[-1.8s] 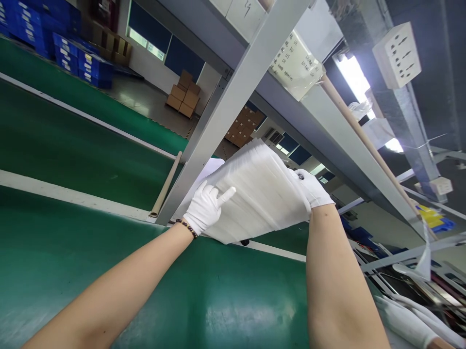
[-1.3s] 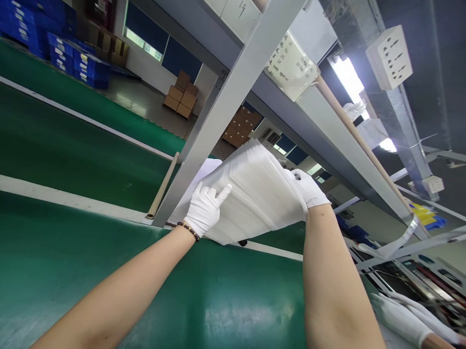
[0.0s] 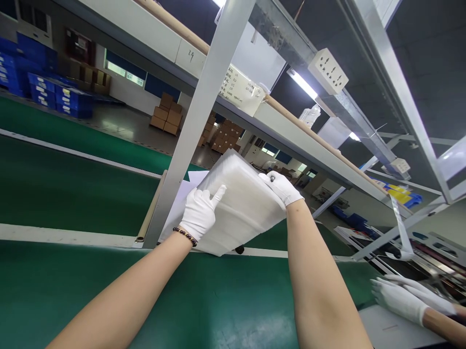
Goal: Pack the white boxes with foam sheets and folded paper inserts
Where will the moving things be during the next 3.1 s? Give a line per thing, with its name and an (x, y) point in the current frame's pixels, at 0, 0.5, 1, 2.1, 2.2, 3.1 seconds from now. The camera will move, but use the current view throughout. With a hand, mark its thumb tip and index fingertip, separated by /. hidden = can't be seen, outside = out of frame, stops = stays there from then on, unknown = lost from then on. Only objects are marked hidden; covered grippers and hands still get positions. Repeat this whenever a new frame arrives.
left hand: (205, 205)/(221, 185) (206, 204)/(219, 187) (211, 202)/(222, 188) (215, 201)/(226, 179) (216, 201)/(227, 178) (219, 190)/(227, 181)

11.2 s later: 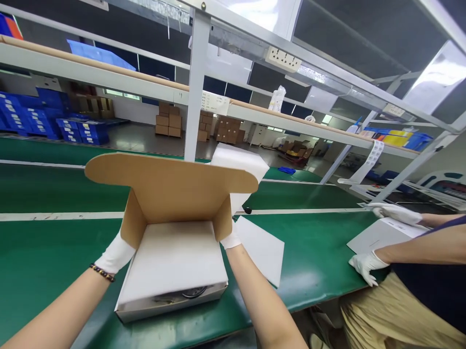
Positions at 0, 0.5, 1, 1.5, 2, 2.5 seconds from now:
white cardboard box with hinged lid: (175, 257) (180, 278) (177, 265) (178, 232) (177, 248) (179, 235)
black pen: hidden (219, 264) (201, 284) (189, 253) (220, 260) (197, 264)
left hand: (136, 203)/(139, 194) (158, 266)/(160, 244) (161, 305)/(171, 261) (173, 253)/(179, 231) (143, 253)/(147, 253) (166, 250)/(162, 234)

